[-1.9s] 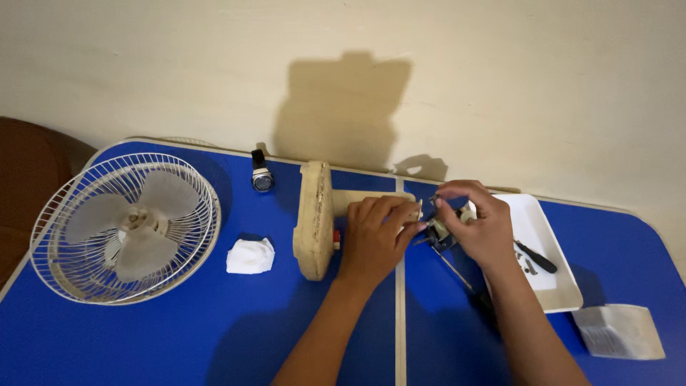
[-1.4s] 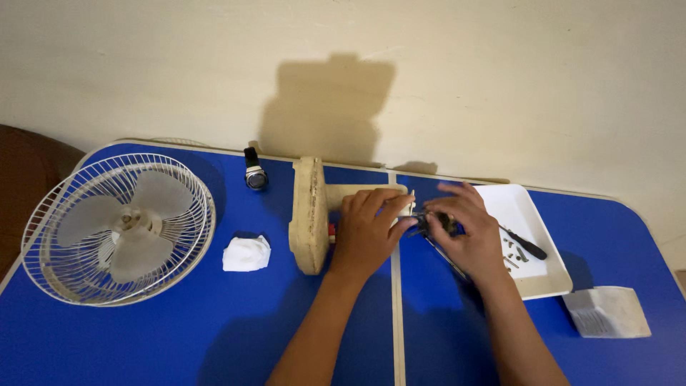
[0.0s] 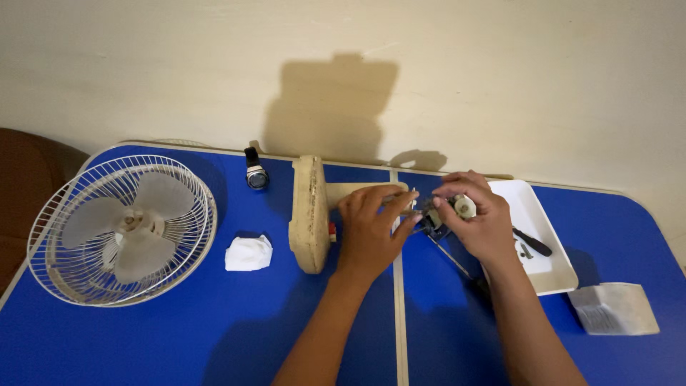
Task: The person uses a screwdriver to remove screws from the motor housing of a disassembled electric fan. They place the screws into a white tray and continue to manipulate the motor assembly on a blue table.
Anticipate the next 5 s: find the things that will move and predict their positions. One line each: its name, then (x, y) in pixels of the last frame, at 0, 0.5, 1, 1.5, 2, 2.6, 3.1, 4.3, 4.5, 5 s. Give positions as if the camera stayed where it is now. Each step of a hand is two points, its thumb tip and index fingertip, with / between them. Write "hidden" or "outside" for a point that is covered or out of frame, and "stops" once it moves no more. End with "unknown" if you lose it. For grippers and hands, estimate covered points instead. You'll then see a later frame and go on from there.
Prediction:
small flat metal link arm: (427, 206) (416, 242) (417, 243) (442, 242) (433, 232) (421, 224) (430, 221) (421, 213) (421, 208) (409, 184)
left hand: (417, 220)/(413, 195) (417, 219)/(418, 208) (411, 251)/(410, 241) (430, 254)/(430, 238) (429, 241)/(427, 223) (419, 231)/(411, 224) (421, 230)/(419, 221) (429, 229)/(426, 205) (422, 208)/(422, 200) (413, 193)/(408, 183)
right hand: (436, 202)/(438, 193) (443, 212)/(445, 203) (453, 242)/(456, 233) (458, 243)/(462, 233) (453, 244)/(456, 232) (449, 244)/(454, 235) (448, 242)/(452, 232) (435, 218)/(433, 208) (430, 215)/(429, 207) (439, 216)/(440, 206)

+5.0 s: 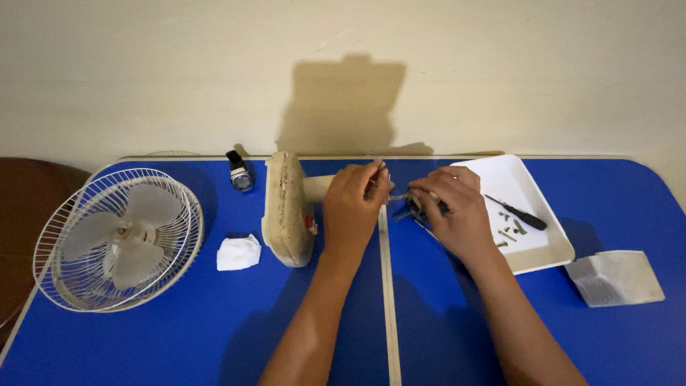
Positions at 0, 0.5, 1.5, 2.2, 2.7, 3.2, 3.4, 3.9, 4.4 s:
small flat metal link arm: (379, 166) (383, 157) (380, 158) (371, 164) (404, 181) (391, 167) (387, 166) (392, 165) (399, 162)
left hand: (386, 175)/(380, 165) (385, 166)/(380, 156) (386, 158)/(375, 160) (378, 164)/(368, 162) (402, 173)/(401, 164) (400, 174)/(395, 162) (396, 174)/(392, 163) (399, 175)/(393, 162) (405, 172)/(398, 160)
right hand: (416, 195)/(415, 185) (404, 202)/(399, 184) (406, 204)/(392, 182) (407, 208)/(392, 182) (417, 197)/(416, 186) (405, 198)/(404, 189) (413, 192)/(419, 181) (412, 197)/(411, 188) (411, 196)/(408, 190)

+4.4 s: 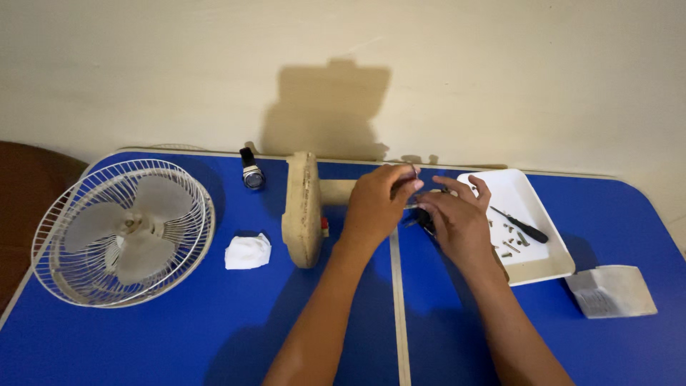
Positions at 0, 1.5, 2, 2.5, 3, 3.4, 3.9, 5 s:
small flat metal link arm: (415, 172) (418, 180) (404, 197) (412, 185) (412, 184) (422, 187) (422, 192) (417, 209)
left hand: (420, 182)/(414, 170) (424, 185)/(415, 174) (399, 190)/(407, 181) (397, 217)/(404, 191) (399, 213)/(404, 193) (404, 215)/(404, 193) (406, 219)/(407, 193) (406, 225)/(414, 195)
right hand: (423, 206)/(421, 200) (415, 208)/(412, 205) (413, 207)/(412, 203) (421, 203)/(419, 199) (421, 199)/(420, 198) (419, 210)/(417, 203) (419, 212)/(418, 203) (422, 219)/(423, 214)

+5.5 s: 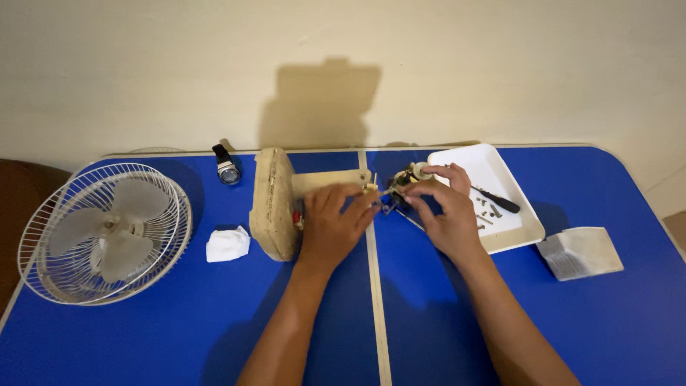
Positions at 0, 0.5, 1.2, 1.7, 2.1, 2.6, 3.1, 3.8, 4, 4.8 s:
small flat metal link arm: hidden hidden (377, 225) (382, 225) (386, 228) (388, 227) (391, 222) (396, 186) (397, 182) (389, 182)
left hand: (373, 211)/(374, 195) (379, 223)/(389, 205) (375, 221)/(375, 209) (371, 223)/(372, 214) (376, 226)/(377, 216) (377, 227)/(375, 218) (378, 226)/(374, 215) (386, 205)/(377, 190) (383, 208)/(381, 188) (377, 195)/(373, 182)
right hand: (408, 200)/(410, 195) (420, 228)/(424, 217) (410, 240)/(413, 233) (406, 237)/(409, 227) (425, 240)/(428, 226) (417, 234)/(411, 228) (417, 225)/(419, 216) (413, 182)/(407, 182) (414, 175)/(406, 175) (407, 179)/(402, 176)

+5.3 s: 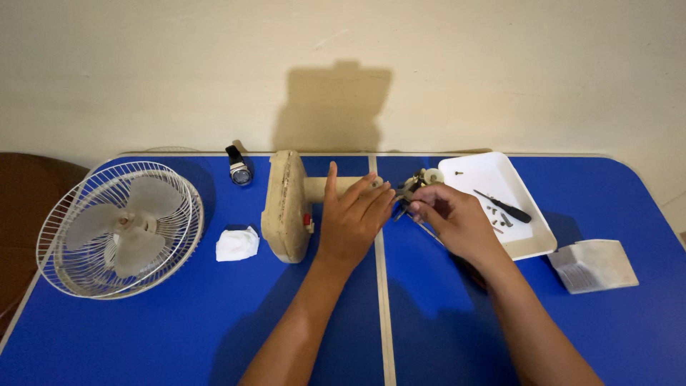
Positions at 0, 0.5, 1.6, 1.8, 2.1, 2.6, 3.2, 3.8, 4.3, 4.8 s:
small flat metal link arm: (405, 194) (396, 197) (395, 199) (392, 202) (391, 201) (386, 208) (379, 217) (402, 191) (416, 179) (413, 181)
left hand: (393, 202)/(391, 191) (387, 205)/(386, 190) (383, 216)/(385, 188) (383, 213)/(384, 187) (383, 214)/(382, 189) (363, 222)/(364, 207) (372, 219)/(374, 211) (403, 181)/(403, 173) (385, 195)/(388, 182) (394, 211)/(393, 190)
right hand: (414, 207)/(412, 201) (402, 202)/(399, 194) (402, 203)/(400, 196) (400, 204)/(398, 197) (400, 204)/(397, 197) (409, 224)/(408, 214) (413, 222)/(413, 216) (405, 213)/(403, 197) (410, 196)/(407, 195) (411, 194)/(406, 193)

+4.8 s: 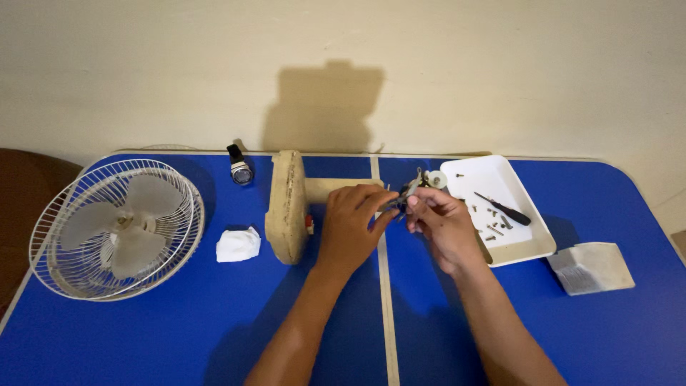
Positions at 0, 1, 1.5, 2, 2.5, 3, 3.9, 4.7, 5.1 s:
small flat metal link arm: (414, 186) (397, 189) (394, 196) (394, 195) (397, 196) (396, 197) (403, 195) stops
left hand: (396, 214)/(395, 194) (388, 206)/(387, 190) (388, 206)/(388, 191) (387, 205)/(389, 188) (389, 207)/(387, 178) (389, 208)/(389, 193) stops
right hand: (412, 198)/(407, 197) (407, 203)/(407, 188) (403, 197)/(401, 190) (401, 196)/(402, 186) (399, 192)/(399, 185) (401, 198)/(402, 191) (407, 205)/(409, 199) (402, 207)/(402, 202) (401, 205)/(400, 199)

